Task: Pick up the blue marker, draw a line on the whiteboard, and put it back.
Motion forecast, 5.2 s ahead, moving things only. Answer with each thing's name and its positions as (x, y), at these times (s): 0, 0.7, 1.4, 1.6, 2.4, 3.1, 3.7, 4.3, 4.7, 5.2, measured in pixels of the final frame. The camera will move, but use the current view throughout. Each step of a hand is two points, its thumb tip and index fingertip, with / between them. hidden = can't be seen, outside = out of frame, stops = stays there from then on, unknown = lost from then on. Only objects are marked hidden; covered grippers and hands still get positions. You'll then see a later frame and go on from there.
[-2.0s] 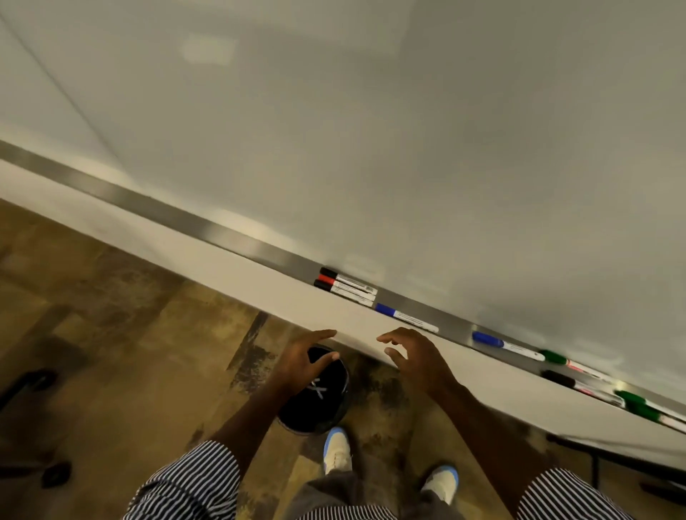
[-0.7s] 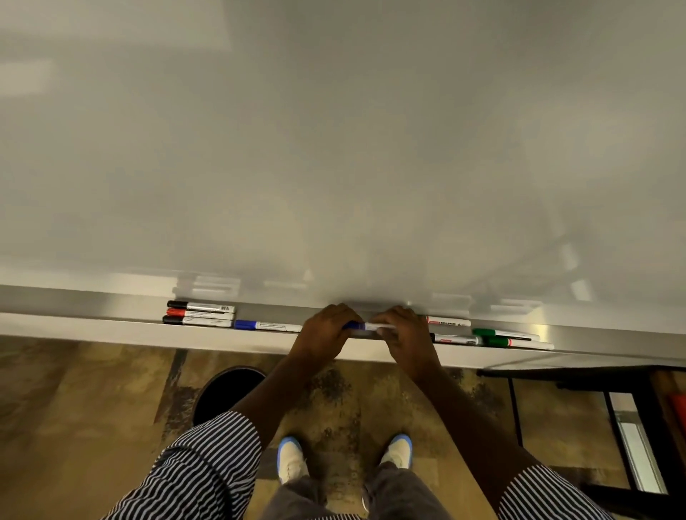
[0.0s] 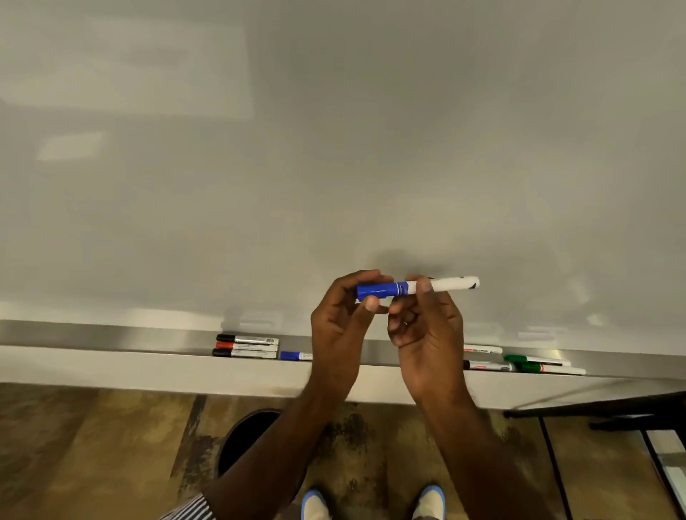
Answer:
blue whiteboard marker: (418, 286) (423, 267) (576, 194) outside hidden hidden hidden hidden hidden hidden
blue marker cap: (375, 291) (376, 261) (288, 134) outside hidden hidden hidden hidden hidden hidden
left hand: (371, 291)/(374, 275) (383, 259)/(397, 248) (302, 123)/(328, 127) outside unknown
right hand: (421, 283)/(403, 284) (429, 249)/(419, 260) (575, 159)/(547, 179) outside unknown

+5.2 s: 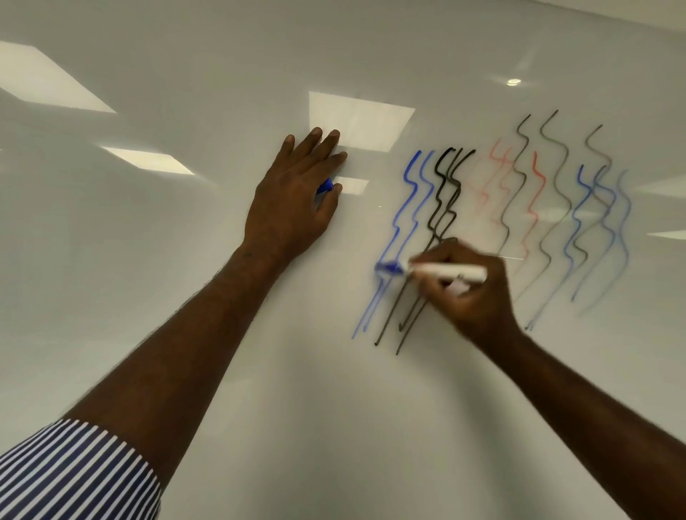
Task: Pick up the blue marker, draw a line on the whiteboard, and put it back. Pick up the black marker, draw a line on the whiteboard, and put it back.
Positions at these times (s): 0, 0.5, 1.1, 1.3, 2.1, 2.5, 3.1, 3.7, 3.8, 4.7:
blue whiteboard marker: (432, 270) (459, 187) (411, 348) (401, 403) outside outside outside outside outside outside
blue marker cap: (325, 187) (325, 189) (309, 222) (270, 311) outside outside outside outside outside hidden
left hand: (335, 182)/(336, 147) (337, 186)/(336, 152) (323, 216)/(321, 192) (285, 304)/(296, 283) outside outside outside outside outside outside
right hand: (415, 269)/(413, 267) (445, 179)/(448, 178) (395, 348)/(392, 346) (386, 404)/(385, 397) outside outside outside outside outside outside

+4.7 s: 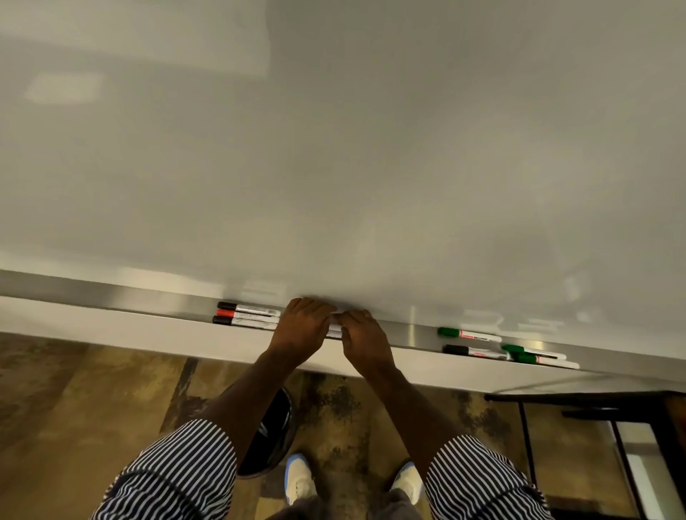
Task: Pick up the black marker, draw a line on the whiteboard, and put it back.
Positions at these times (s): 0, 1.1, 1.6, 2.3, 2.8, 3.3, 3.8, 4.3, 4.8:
blue whiteboard marker: (333, 319) (313, 324) (313, 324) (313, 324) (313, 324) (313, 324) hidden hidden hidden
black whiteboard marker: (477, 353) (477, 353) (520, 327) (614, 273) outside outside hidden hidden hidden
black marker cap: (453, 350) hidden (486, 322) (555, 264) (421, 201) hidden hidden hidden hidden
left hand: (326, 319)/(332, 314) (467, 350)/(467, 341) (503, 319)/(508, 313) (578, 254)/(589, 250) (425, 179)/(459, 181) unknown
right hand: (346, 334)/(339, 323) (494, 362)/(487, 352) (552, 328)/(545, 320) (631, 263)/(594, 275) outside outside unknown

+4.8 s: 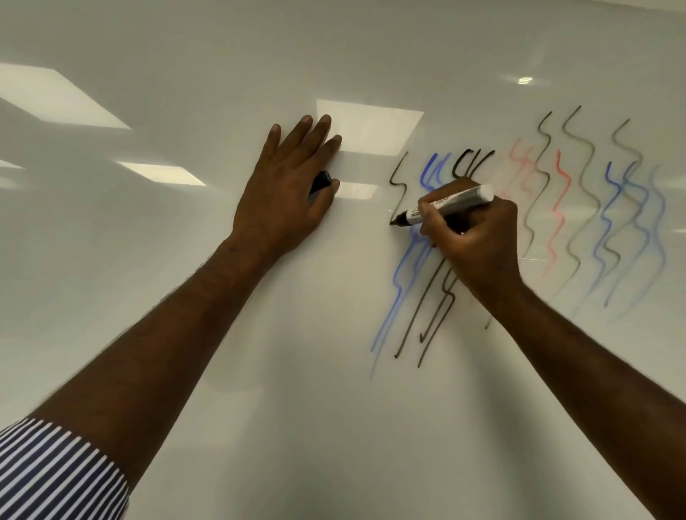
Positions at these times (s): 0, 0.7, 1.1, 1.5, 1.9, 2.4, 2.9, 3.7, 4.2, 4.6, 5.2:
black whiteboard marker: (443, 206) (440, 222) (470, 136) (468, 206) (416, 307) (451, 154) (434, 297) outside outside outside outside
black marker cap: (320, 182) (320, 184) (320, 185) (321, 185) (320, 186) (320, 188) (315, 211) (284, 511) outside outside outside
left hand: (331, 176)/(332, 133) (331, 177)/(331, 134) (331, 177)/(331, 135) (331, 180)/(331, 137) (331, 180)/(331, 138) (330, 182)/(329, 140) (324, 207)/(324, 163) (298, 497)/(286, 416) outside/(304, 462) outside outside
right hand: (428, 201)/(428, 202) (418, 223)/(421, 228) (453, 129)/(455, 141) (445, 204)/(446, 203) (398, 306)/(395, 308) (435, 146)/(440, 154) (413, 299)/(411, 300) outside outside outside outside

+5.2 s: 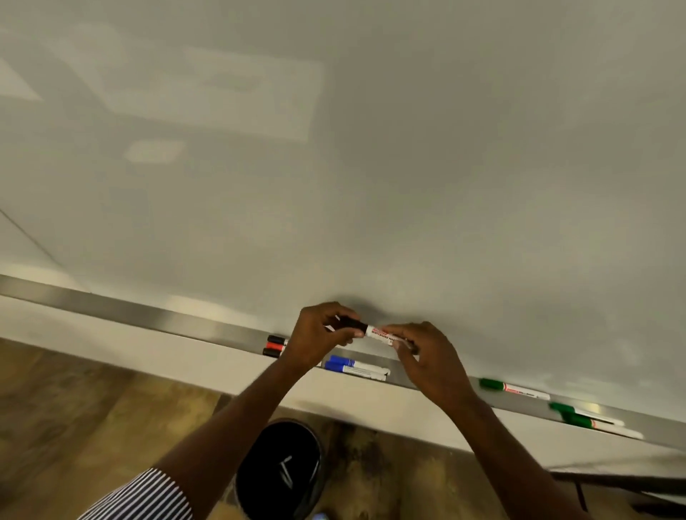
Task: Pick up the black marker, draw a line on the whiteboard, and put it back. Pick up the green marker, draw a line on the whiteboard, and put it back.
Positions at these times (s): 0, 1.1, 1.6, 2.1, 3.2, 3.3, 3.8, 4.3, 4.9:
black whiteboard marker: (378, 335) (358, 355) (363, 357) (363, 357) (363, 357) (363, 357) (363, 357) (363, 357) hidden
green whiteboard marker: (514, 389) (514, 389) (514, 389) (514, 389) (600, 351) (621, 336) (584, 312) (679, 268) hidden
black marker cap: (350, 323) (344, 352) (341, 352) (341, 352) (341, 352) (341, 352) (341, 352) hidden hidden
green marker cap: (491, 384) (491, 384) (491, 384) (491, 384) (546, 340) (557, 325) (514, 299) (417, 211) outside
left hand: (358, 332)/(357, 319) (342, 355)/(342, 346) (387, 372)/(386, 354) (476, 392)/(474, 372) (564, 326)/(561, 338) (583, 306)/(577, 327) (539, 292)/(555, 282) (447, 200)/(459, 195) outside
right hand: (395, 341)/(382, 328) (383, 405)/(374, 373) (407, 381)/(407, 366) (518, 397)/(514, 390) (602, 348)/(592, 338) (622, 333)/(596, 324) (580, 299)/(546, 303) (638, 241)/(632, 250) unknown

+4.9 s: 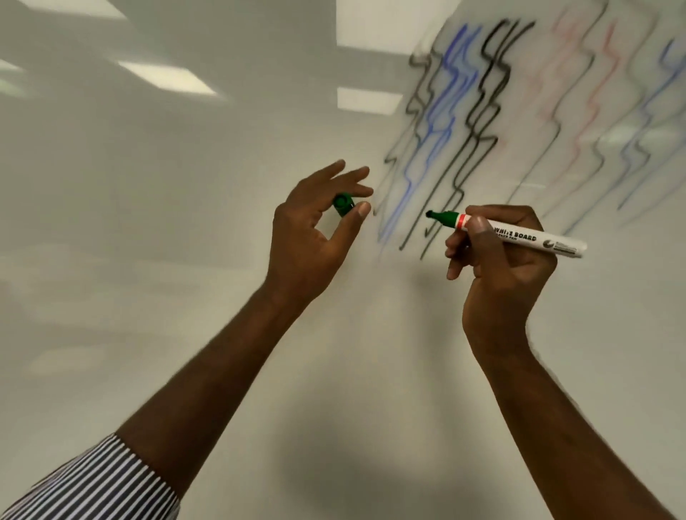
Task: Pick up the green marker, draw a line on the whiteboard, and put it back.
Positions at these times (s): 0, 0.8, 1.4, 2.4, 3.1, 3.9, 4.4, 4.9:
green whiteboard marker: (507, 233) (450, 41) (390, 185) (423, 72) (403, 206) (398, 316) (371, 404) (367, 426)
green marker cap: (344, 204) (328, 85) (330, 86) (328, 90) (326, 91) (292, 161) (287, 360) (298, 403)
left hand: (359, 205)/(362, 194) (330, 78)/(337, 43) (330, 80)/(337, 46) (329, 86)/(336, 49) (330, 89)/(335, 52) (307, 161)/(297, 128) (300, 353)/(307, 327) (300, 395)/(320, 368)
right hand: (474, 217)/(473, 216) (422, 39)/(429, 50) (368, 173)/(370, 177) (406, 62)/(404, 59) (390, 196)/(384, 189) (388, 321)/(390, 308) (368, 418)/(374, 401) (365, 437)/(370, 420)

